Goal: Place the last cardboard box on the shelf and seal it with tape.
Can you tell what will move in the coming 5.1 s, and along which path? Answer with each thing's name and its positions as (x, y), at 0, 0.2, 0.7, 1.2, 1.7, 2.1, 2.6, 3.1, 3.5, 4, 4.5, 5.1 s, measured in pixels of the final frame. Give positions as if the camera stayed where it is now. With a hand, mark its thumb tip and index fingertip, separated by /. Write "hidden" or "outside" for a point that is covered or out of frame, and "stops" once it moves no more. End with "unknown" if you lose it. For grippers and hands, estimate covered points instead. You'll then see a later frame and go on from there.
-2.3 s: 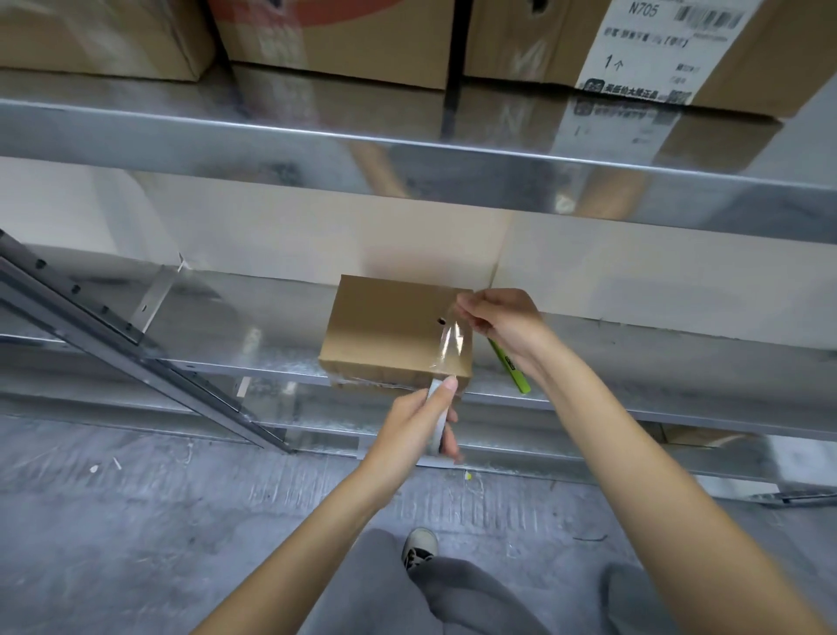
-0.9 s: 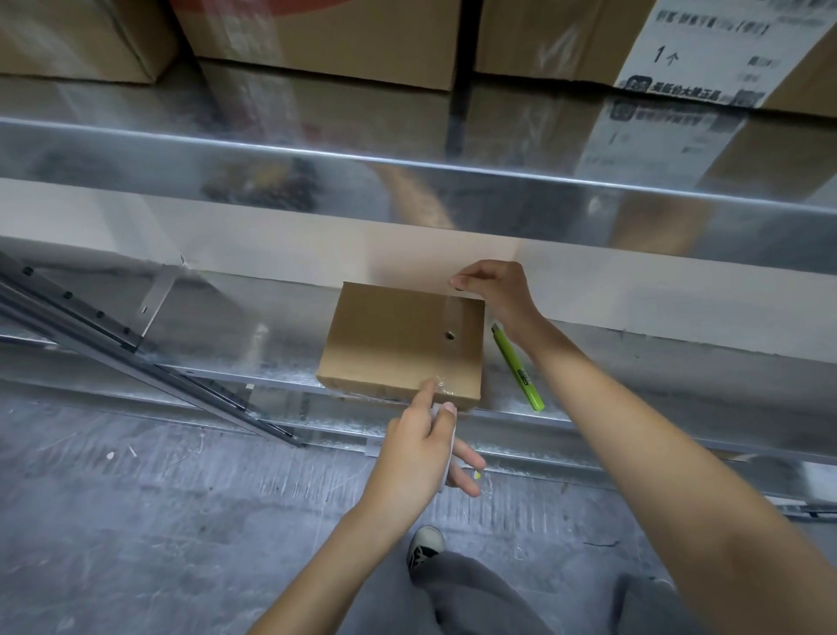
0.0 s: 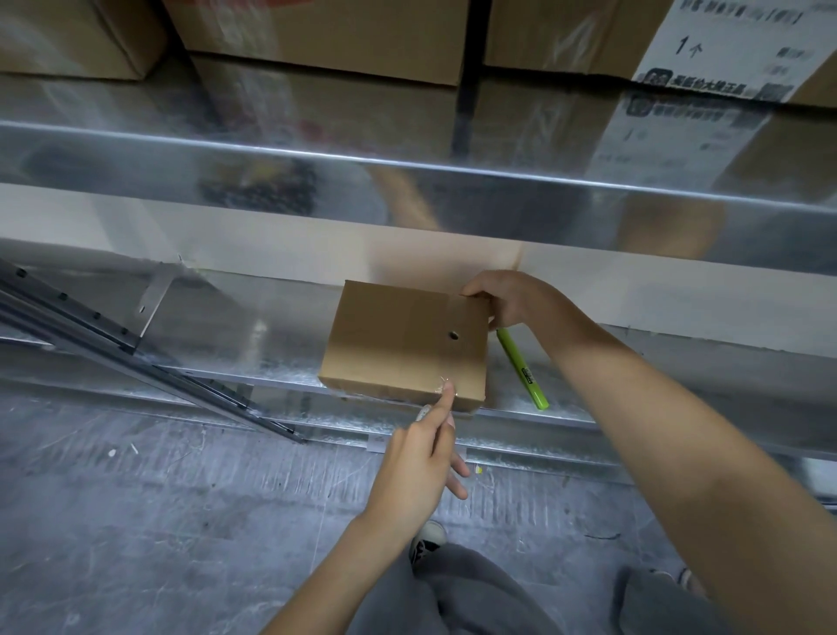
small brown cardboard box: (405, 343) (407, 344) (401, 347) (400, 347) (398, 348) (398, 349) (382, 350) (403, 340) (432, 345) (426, 345) (423, 352) (425, 344)
roll of clear tape: (429, 426) (431, 432) (412, 439) (385, 447) (390, 438) (391, 439) (360, 417) (420, 340) (419, 329) (399, 335) (351, 360) (354, 372)
left hand: (449, 418)/(458, 377) (448, 417)/(458, 378) (422, 422)/(425, 365) (410, 428)/(399, 350) (413, 422)/(399, 347) (414, 420)/(396, 346) (399, 435)/(360, 405) (395, 346)/(395, 312) (376, 338)/(399, 307) (352, 337)/(366, 320) (311, 370)/(320, 361) (374, 364)/(395, 378)
right hand: (460, 303)/(455, 305) (456, 303)/(455, 305) (485, 299)/(474, 300) (415, 444)/(398, 388) (447, 368)/(471, 302) (422, 442)/(431, 321) (407, 407)/(434, 322) (455, 368)/(456, 319) (481, 355)/(475, 322) (413, 398)/(457, 326) (409, 403)/(459, 323) (393, 394)/(399, 350)

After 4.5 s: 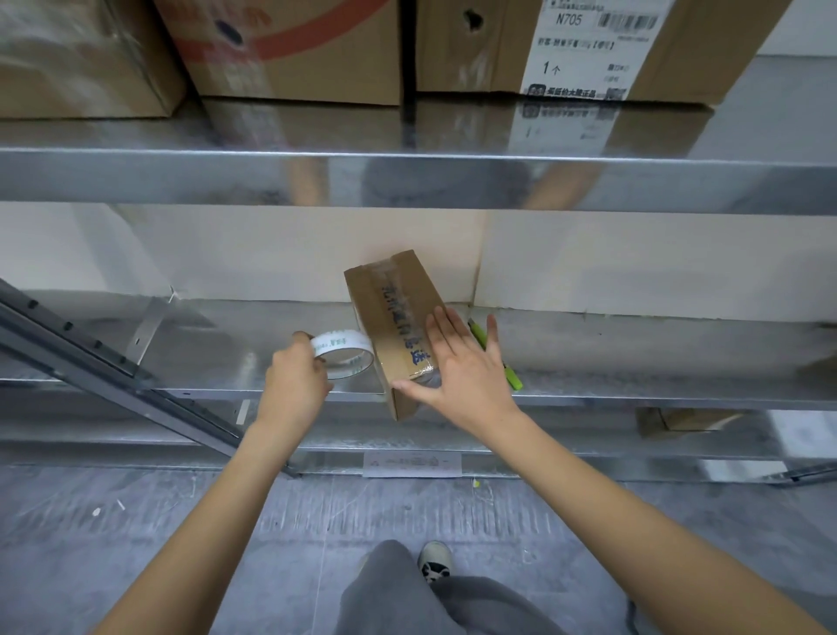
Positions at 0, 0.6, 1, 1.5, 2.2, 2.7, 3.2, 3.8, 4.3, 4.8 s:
small brown cardboard box: (402, 331) (403, 327) (396, 316) (406, 340) (389, 343) (391, 339) (391, 337) (399, 323) (403, 335) (408, 337)
roll of clear tape: (340, 355) (343, 368) (385, 328) (411, 335) (350, 351) (361, 350) (327, 384) (342, 349) (396, 320) (339, 346)
left hand: (304, 366)/(311, 358) (361, 358)/(381, 371) (377, 332)/(367, 336) (375, 336)/(369, 348) (319, 357)/(323, 361) (336, 360)/(347, 366) (324, 391)/(330, 389) (339, 351)/(359, 359) (368, 332)/(368, 334) (311, 345)/(310, 350)
right hand: (393, 378)/(431, 311) (380, 377)/(382, 341) (432, 348)/(423, 309) (452, 355)/(443, 318) (430, 358)/(426, 336) (370, 405)/(399, 339) (360, 410)/(397, 339) (382, 368)/(400, 319) (435, 352)/(422, 317) (436, 356)/(431, 326)

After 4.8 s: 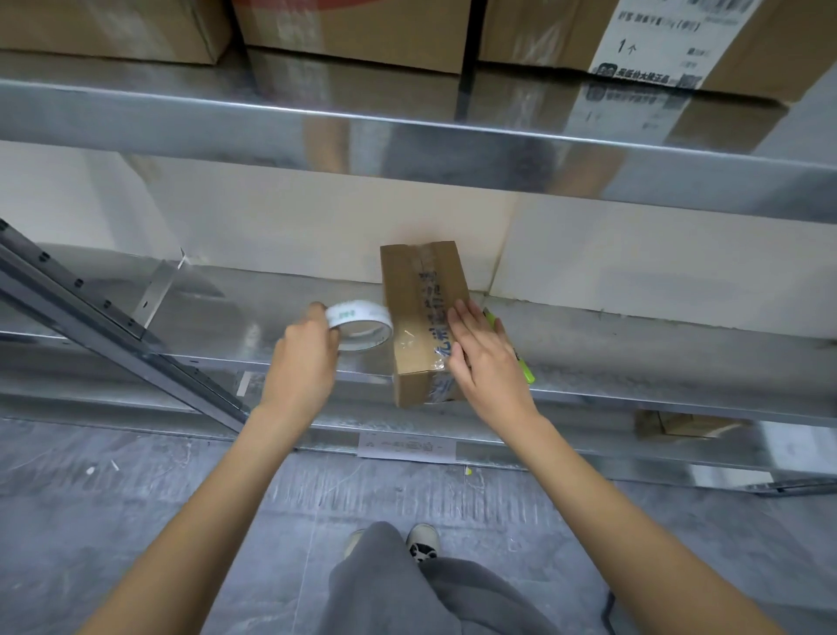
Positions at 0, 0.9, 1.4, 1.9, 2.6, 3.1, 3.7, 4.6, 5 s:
small brown cardboard box: (428, 322) (435, 317) (431, 325) (444, 323) stops
roll of clear tape: (357, 326) (393, 318) (403, 373) (456, 404) (456, 416) (459, 418) (455, 420) (450, 419) (447, 418)
green utility knife: (514, 351) (514, 351) (514, 351) (514, 351) (514, 351) (514, 351) (514, 351) (560, 339) (572, 358)
left hand: (329, 323)/(327, 328) (371, 323)/(380, 322) (392, 391)/(392, 384) (465, 368)/(458, 367) (479, 373)/(480, 389) (461, 379)/(437, 341) (464, 379)/(463, 326) stops
right hand: (456, 344)/(451, 313) (431, 363)/(459, 303) (466, 370)/(459, 304) (490, 365)/(458, 317) (494, 362)/(458, 314) (491, 362)/(457, 315) (482, 360)/(457, 315) (567, 349)/(569, 356) (557, 359)/(554, 363)

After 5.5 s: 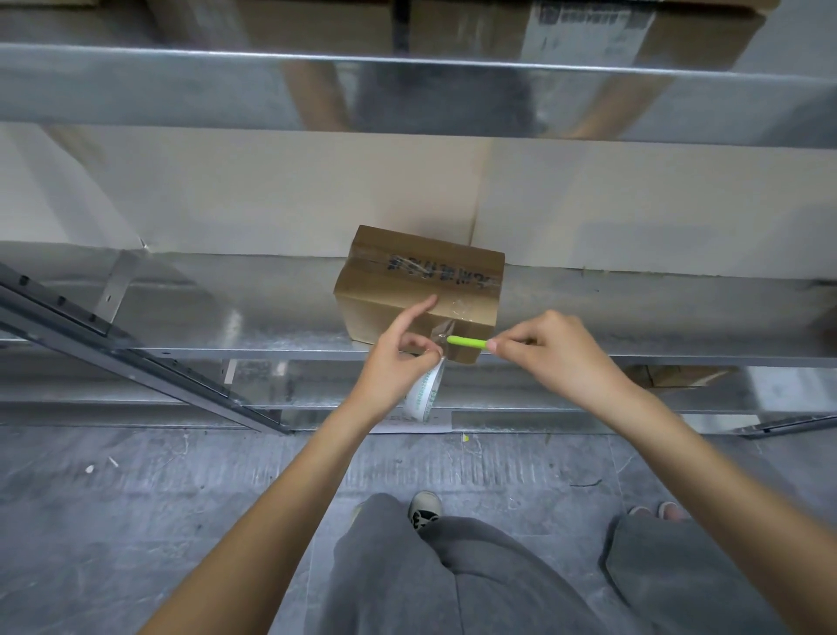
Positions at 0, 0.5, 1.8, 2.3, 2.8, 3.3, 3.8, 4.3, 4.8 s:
small brown cardboard box: (420, 291) (420, 291) (420, 291) (420, 291) (420, 291) (418, 284) (408, 315) stops
roll of clear tape: (424, 389) (422, 386) (402, 387) (371, 400) (255, 328) stops
green utility knife: (490, 344) (488, 346) (499, 391) (530, 312) (529, 302) (540, 305) stops
left hand: (442, 349)/(435, 295) (444, 347)/(436, 296) (429, 353)/(439, 291) (391, 365)/(374, 298) (281, 317)/(277, 280) (308, 317)/(287, 286) (371, 296)/(343, 273) (372, 286)/(354, 274) (373, 284)/(357, 278)
right hand: (487, 341)/(490, 359) (487, 344)/(480, 345) (514, 393)/(495, 380) (549, 332)/(542, 321) (534, 324)/(544, 291) (457, 352)/(495, 273) (461, 318)/(458, 334) (411, 240)/(415, 249) (411, 367)/(430, 298)

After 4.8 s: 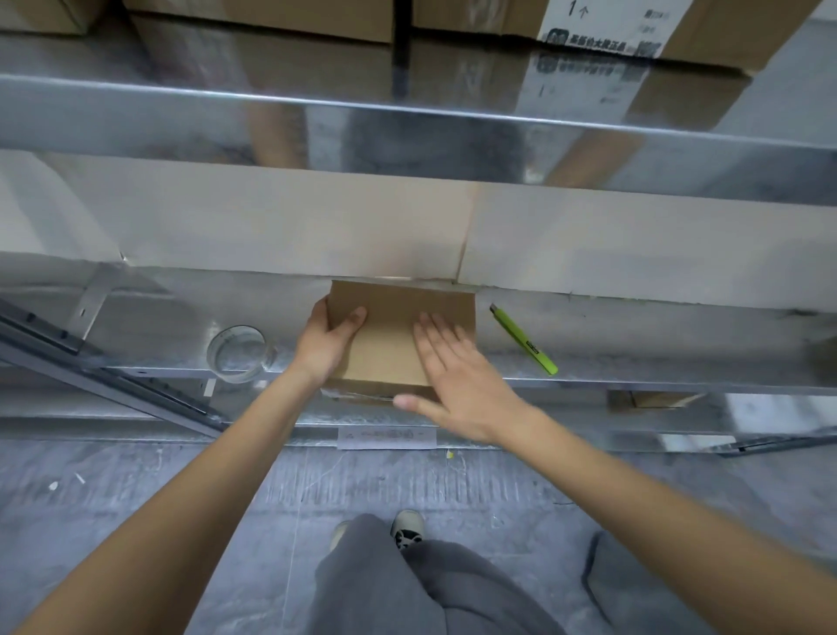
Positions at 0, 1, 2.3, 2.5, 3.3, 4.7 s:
left hand: (362, 307)/(346, 299) (382, 331)/(384, 299) (362, 288)/(347, 294) (363, 289)/(345, 296) (345, 302)/(337, 306) (320, 292)/(343, 309)
right hand: (399, 396)/(419, 323) (417, 366)/(431, 315) (398, 310)/(413, 264) (401, 353)/(423, 295) (442, 284)/(458, 317) (454, 312)/(471, 321)

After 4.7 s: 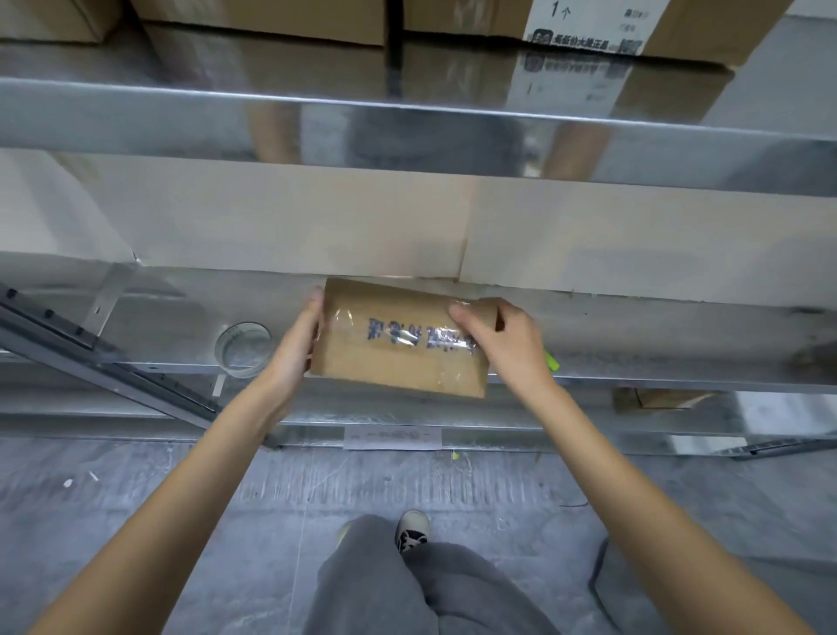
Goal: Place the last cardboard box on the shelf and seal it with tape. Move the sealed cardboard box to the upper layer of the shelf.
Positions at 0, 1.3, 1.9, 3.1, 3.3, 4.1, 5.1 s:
small brown cardboard box: (404, 338) (402, 332) (399, 334) (448, 558) hidden hidden hidden
left hand: (322, 288)/(345, 306) (305, 289)/(329, 293) (345, 315)/(348, 314) (125, 531)/(251, 403) unknown
right hand: (453, 307)/(470, 316) (460, 321)/(475, 293) (415, 323)/(439, 283) outside/(694, 524) unknown

